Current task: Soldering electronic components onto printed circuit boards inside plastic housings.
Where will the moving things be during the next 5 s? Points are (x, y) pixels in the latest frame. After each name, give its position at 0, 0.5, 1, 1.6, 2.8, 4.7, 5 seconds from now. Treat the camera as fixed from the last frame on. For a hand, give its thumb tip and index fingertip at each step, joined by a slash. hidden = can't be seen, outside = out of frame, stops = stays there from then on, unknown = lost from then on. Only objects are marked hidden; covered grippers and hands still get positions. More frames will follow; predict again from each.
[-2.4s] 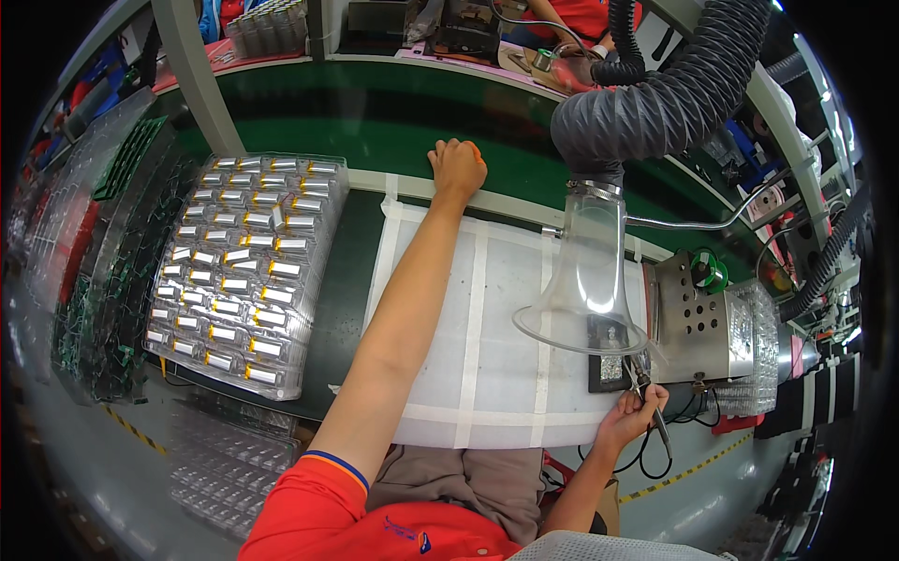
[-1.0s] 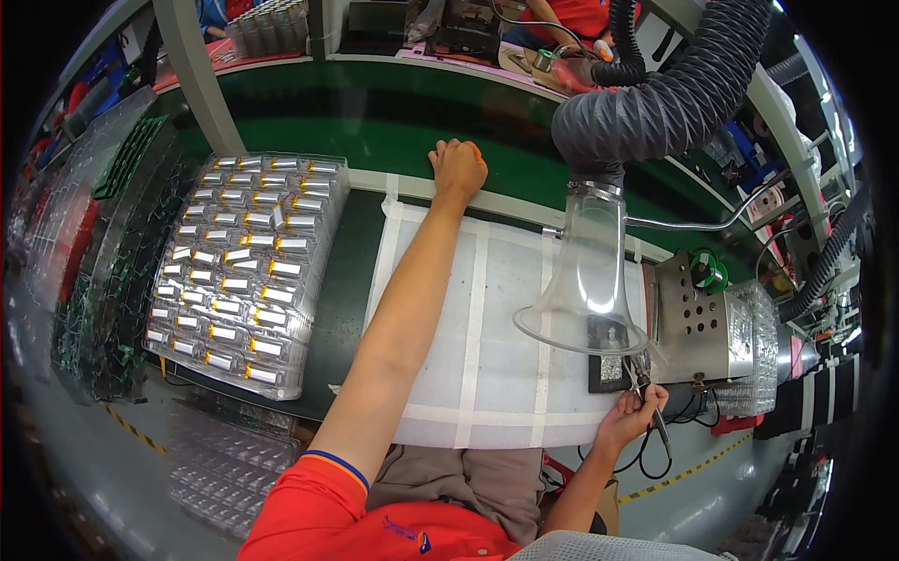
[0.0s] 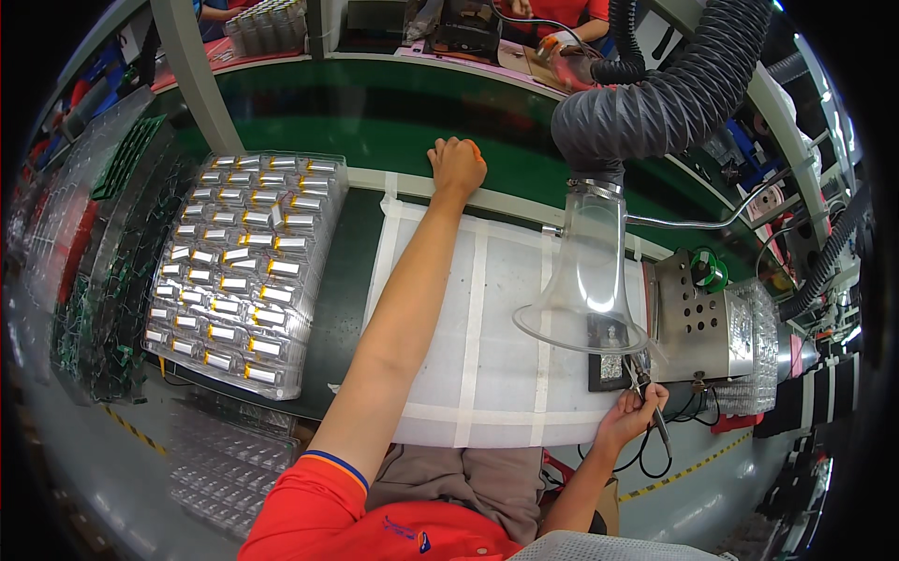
left hand: (470, 161)/(474, 159) (470, 161)/(473, 160) (474, 159)/(472, 156) (474, 159)/(476, 162) (459, 145)/(451, 141) (470, 163)/(472, 165) (475, 163)/(475, 166)
right hand: (657, 387)/(652, 391) (656, 387)/(653, 391) (657, 387)/(653, 391) (658, 390)/(651, 392) (645, 403)/(645, 411) (646, 401)/(664, 407) (656, 379)/(671, 387)

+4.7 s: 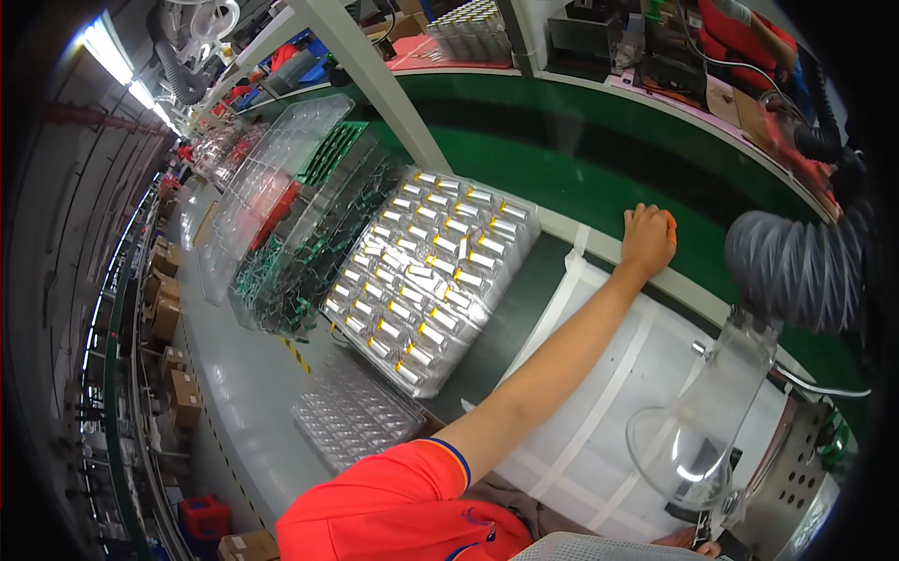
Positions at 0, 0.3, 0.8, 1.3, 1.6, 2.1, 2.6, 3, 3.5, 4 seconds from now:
left hand: (666, 227)/(668, 230) (670, 229)/(670, 232) (665, 226)/(665, 236) (687, 211)/(678, 225) (683, 203)/(674, 193) (661, 193)/(640, 156) (664, 213)/(665, 187) (664, 216)/(671, 187) (670, 207)/(658, 203) (655, 192)/(652, 185)
right hand: (701, 544)/(709, 559) (717, 531)/(722, 547) (740, 522)/(734, 537) outside (708, 553)/(710, 550) (694, 533)/(695, 537) (723, 534)/(718, 532) (716, 545)/(708, 543) (708, 543)/(702, 549) (704, 535)/(701, 538)

